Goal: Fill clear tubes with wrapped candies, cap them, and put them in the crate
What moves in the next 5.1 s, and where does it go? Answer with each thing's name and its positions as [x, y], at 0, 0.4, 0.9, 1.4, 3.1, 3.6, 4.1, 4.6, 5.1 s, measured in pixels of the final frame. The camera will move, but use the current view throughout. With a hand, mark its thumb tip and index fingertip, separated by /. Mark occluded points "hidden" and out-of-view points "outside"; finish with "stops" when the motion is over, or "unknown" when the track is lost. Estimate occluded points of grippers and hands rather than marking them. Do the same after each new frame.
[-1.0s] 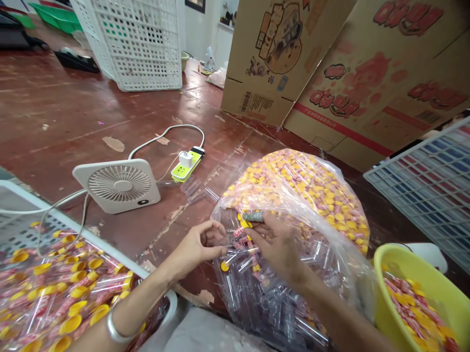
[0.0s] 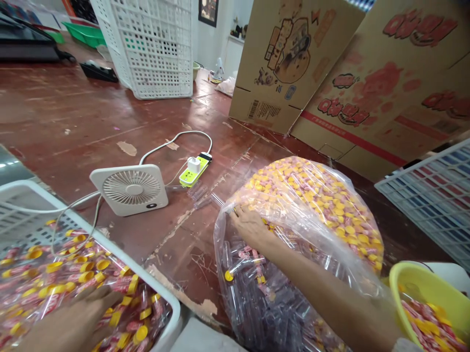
clear plastic tube: [202, 202] [201, 198] [205, 251] [222, 264] [208, 267] [119, 303] hidden hidden hidden
yellow cap with pink candy: hidden hidden [224, 240] [225, 248] [216, 259] [127, 293] hidden hidden hidden
clear tube with yellow cap: hidden hidden hidden hidden [223, 235] [146, 284] hidden hidden hidden
clear plastic tube: hidden hidden hidden hidden hidden hidden hidden [230, 218] [231, 253]
yellow cap with pink candy: hidden hidden hidden hidden hidden hidden hidden [250, 228] [232, 242]
left hand: [113, 310]/[124, 297] [205, 205]/[204, 204] [215, 254]/[217, 249] [230, 258]/[228, 261] [223, 259]/[232, 244] [155, 294]/[162, 272] unknown
right hand: [240, 220]/[235, 217] [236, 215]/[233, 214] [231, 242]/[233, 246] [212, 273]/[224, 257] unknown

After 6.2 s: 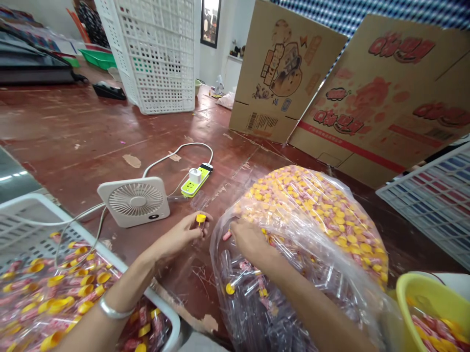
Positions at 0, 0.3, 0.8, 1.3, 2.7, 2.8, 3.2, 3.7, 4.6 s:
clear plastic tube: [198, 226] [218, 281] [228, 341] outside [272, 344] [275, 345] [218, 289] [210, 277] [213, 268]
yellow cap with pink candy: [201, 219] [229, 277] [244, 340] outside [286, 341] [284, 347] hidden hidden hidden
left hand: [205, 230]/[214, 221] [237, 296]/[245, 276] outside/[247, 323] outside [280, 349]/[283, 349] [288, 351]/outside [233, 298]/[230, 274] [221, 280]/[223, 277] [225, 275]/[226, 270]
right hand: [235, 230]/[232, 232] [232, 285]/[239, 287] [302, 336]/[309, 349] outside [292, 302]/[265, 317] [287, 296]/[258, 317] [452, 323]/[444, 322] [367, 280]/[359, 267] [245, 254]/[249, 251]

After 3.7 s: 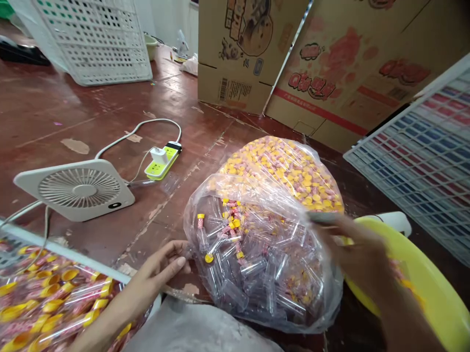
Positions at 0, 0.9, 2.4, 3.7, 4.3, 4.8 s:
clear plastic tube: [178, 254] [184, 246] hidden hidden hidden hidden
clear plastic tube: hidden hidden hidden [186, 251] [183, 250] [191, 260]
yellow cap with pink candy: [201, 220] [201, 220] [201, 220] [196, 219] [201, 240] [195, 247]
left hand: [189, 254]/[195, 251] [197, 249]/[200, 244] [139, 262]/[144, 259] [188, 254]/[191, 248] [195, 250]/[200, 248] [197, 255]/[200, 256]
right hand: [319, 229]/[314, 220] [221, 227]/[225, 224] [224, 218]/[219, 220] [199, 218]/[199, 218] [205, 238]/[202, 241] [183, 279]/[188, 251]

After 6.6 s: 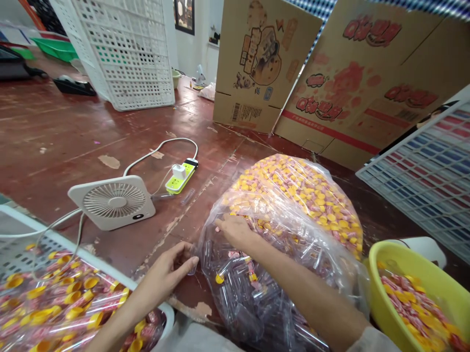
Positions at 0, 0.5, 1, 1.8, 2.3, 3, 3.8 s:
clear plastic tube: [191, 260] [185, 269] [194, 282] [203, 263] [208, 270] [190, 212] [190, 252]
yellow cap with pink candy: hidden hidden hidden [231, 219] [212, 253] [191, 206] [192, 244]
clear plastic tube: hidden hidden hidden hidden hidden [200, 201] [204, 252]
left hand: [200, 255]/[197, 260] [190, 270]/[187, 269] [204, 280]/[203, 280] [212, 267]/[212, 267] [216, 268]/[219, 264] [198, 214]/[198, 214] [210, 248]/[211, 249]
right hand: [224, 230]/[219, 230] [410, 240]/[424, 252] [371, 240]/[364, 229] [234, 224]/[233, 228] [214, 250]/[220, 259] [236, 225]/[232, 224] [208, 239]/[213, 240]

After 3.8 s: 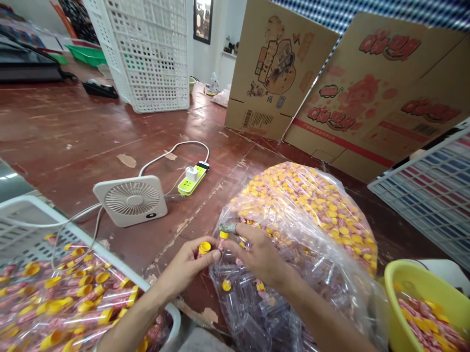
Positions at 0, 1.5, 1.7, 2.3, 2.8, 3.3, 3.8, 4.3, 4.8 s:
clear plastic tube: [203, 255] [191, 243] [198, 248] [195, 258] [110, 323] hidden hidden hidden hidden
yellow cap with pink candy: [205, 247] [191, 234] [200, 238] [195, 250] [115, 313] hidden hidden hidden hidden
clear plastic tube: [217, 256] [201, 244] [209, 249] [206, 259] [124, 315] hidden hidden hidden hidden
yellow cap with pink candy: [223, 238] [202, 233] [211, 238] [206, 248] [129, 304] hidden hidden hidden hidden
clear plastic tube: hidden [212, 241] [220, 249] [217, 272] [135, 325] [169, 305] [188, 324] [218, 351] [216, 349]
yellow cap with pink candy: hidden [241, 223] [232, 232] [217, 261] [200, 277] [181, 295] [209, 318] [239, 351] [278, 320]
left hand: [223, 253]/[223, 253] [211, 251]/[215, 238] [222, 259]/[224, 243] [220, 269]/[222, 255] [126, 326]/[141, 289] [187, 309]/[192, 286] [209, 328]/[198, 324] outside outside
right hand: [222, 243]/[226, 244] [241, 224]/[240, 223] [234, 234]/[238, 232] [202, 300]/[213, 265] outside/[142, 322] [186, 302]/[186, 300] [210, 316]/[217, 313] [244, 337]/outside [273, 316]/[272, 304]

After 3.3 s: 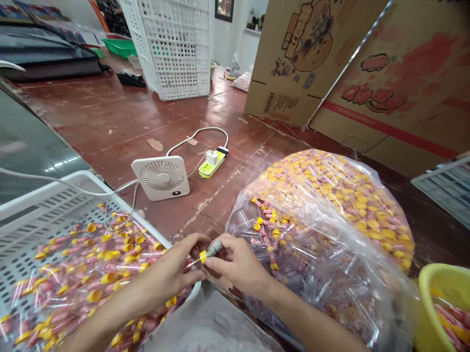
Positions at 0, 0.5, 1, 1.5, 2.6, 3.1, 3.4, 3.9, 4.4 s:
clear plastic tube: [194, 263] [210, 279] [235, 304] [233, 301] [224, 248] [234, 238] [237, 235] [246, 243] [244, 257]
yellow cap with pink candy: [203, 257] [227, 278] [253, 307] [292, 290] hidden hidden hidden hidden hidden
yellow cap with pink candy: hidden hidden hidden hidden hidden hidden [257, 203] [253, 233] [245, 248]
left hand: [208, 269]/[213, 252] [227, 285]/[218, 281] [246, 317]/[242, 309] [244, 311]/[235, 308] [238, 252]/[234, 252] [244, 246]/[245, 241] [246, 241]/[247, 237] [257, 246]/[257, 244] [256, 258]/[252, 256]
right hand: [207, 263]/[208, 262] [229, 276]/[235, 275] [258, 298]/[288, 317] [288, 285]/[287, 277] unknown

